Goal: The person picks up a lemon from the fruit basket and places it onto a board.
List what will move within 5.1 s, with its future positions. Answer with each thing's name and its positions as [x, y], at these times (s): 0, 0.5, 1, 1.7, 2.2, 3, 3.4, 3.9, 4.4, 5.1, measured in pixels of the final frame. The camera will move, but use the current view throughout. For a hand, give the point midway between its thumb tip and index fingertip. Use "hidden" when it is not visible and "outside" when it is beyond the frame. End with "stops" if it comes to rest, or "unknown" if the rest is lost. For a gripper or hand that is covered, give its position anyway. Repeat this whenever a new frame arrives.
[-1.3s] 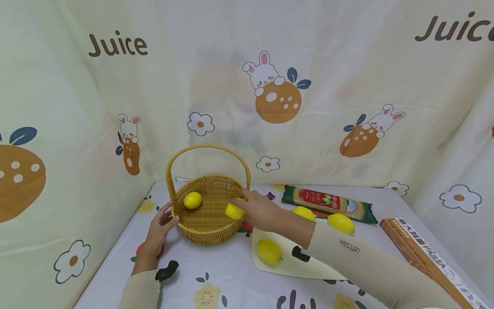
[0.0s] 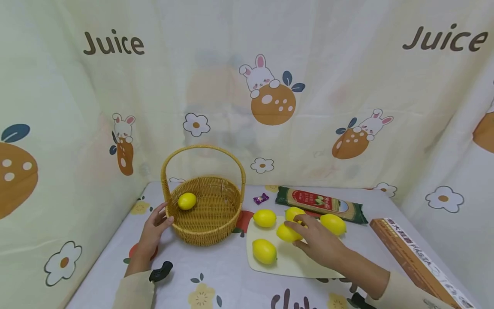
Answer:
yellow lemon: [289, 232] [297, 247] [301, 254] [301, 257] stops
right hand: [295, 233] [302, 248] [305, 254] [306, 256] [302, 251] [239, 222] [216, 211] [207, 204] [202, 203] [202, 203]

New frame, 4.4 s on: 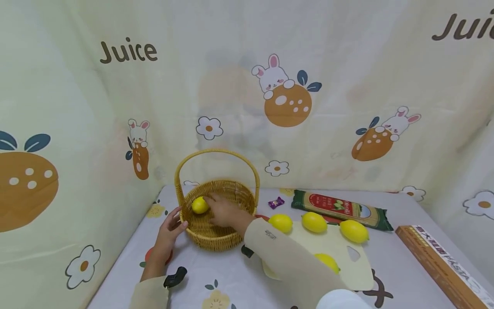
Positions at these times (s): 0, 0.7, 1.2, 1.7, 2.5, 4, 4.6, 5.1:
yellow lemon: [201, 205] [199, 207] [195, 214] [200, 212] [219, 210] [265, 221] [300, 227] [329, 238]
right hand: [216, 207] [215, 207] [204, 212] [209, 209] [227, 209] [271, 223] [304, 229] [332, 240]

